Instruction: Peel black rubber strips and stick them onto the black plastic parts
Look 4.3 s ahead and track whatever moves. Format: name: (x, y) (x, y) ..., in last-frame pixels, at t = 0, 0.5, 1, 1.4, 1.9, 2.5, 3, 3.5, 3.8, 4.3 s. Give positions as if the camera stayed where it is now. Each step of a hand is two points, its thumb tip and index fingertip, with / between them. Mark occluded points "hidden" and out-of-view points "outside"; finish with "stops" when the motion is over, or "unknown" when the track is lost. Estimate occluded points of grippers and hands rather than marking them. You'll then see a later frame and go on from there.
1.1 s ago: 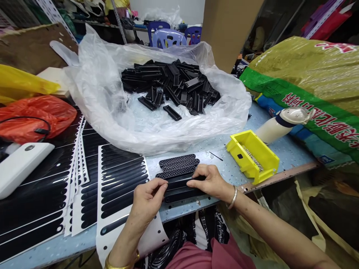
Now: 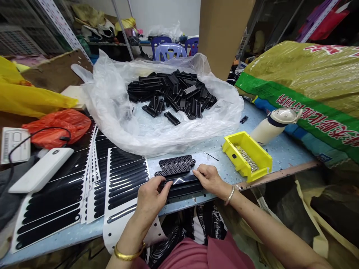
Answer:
black rubber strip: (178, 179) (185, 181) (185, 183) (179, 185) (181, 185) (181, 189) stops
white backing sheet with black strips: (129, 194) (129, 194) (129, 194) (129, 194) (129, 194) (127, 194) (130, 197) (134, 214) (137, 210) (133, 203)
left hand: (170, 180)/(167, 181) (181, 179)/(178, 183) (185, 177)/(177, 182) (147, 179)/(149, 191) (165, 182)/(164, 191) (111, 204)/(112, 204) (107, 234)/(102, 248) (113, 260)/(115, 261) (109, 250)/(118, 240) (117, 244)/(124, 244)
right hand: (195, 169)/(203, 180) (193, 177)/(195, 181) (193, 177)/(196, 182) (193, 178)/(196, 182) (196, 176)/(198, 183) (190, 171)/(191, 168) (190, 167)/(192, 168) (153, 236)/(150, 242) (133, 240)/(136, 244) (117, 248)/(128, 234)

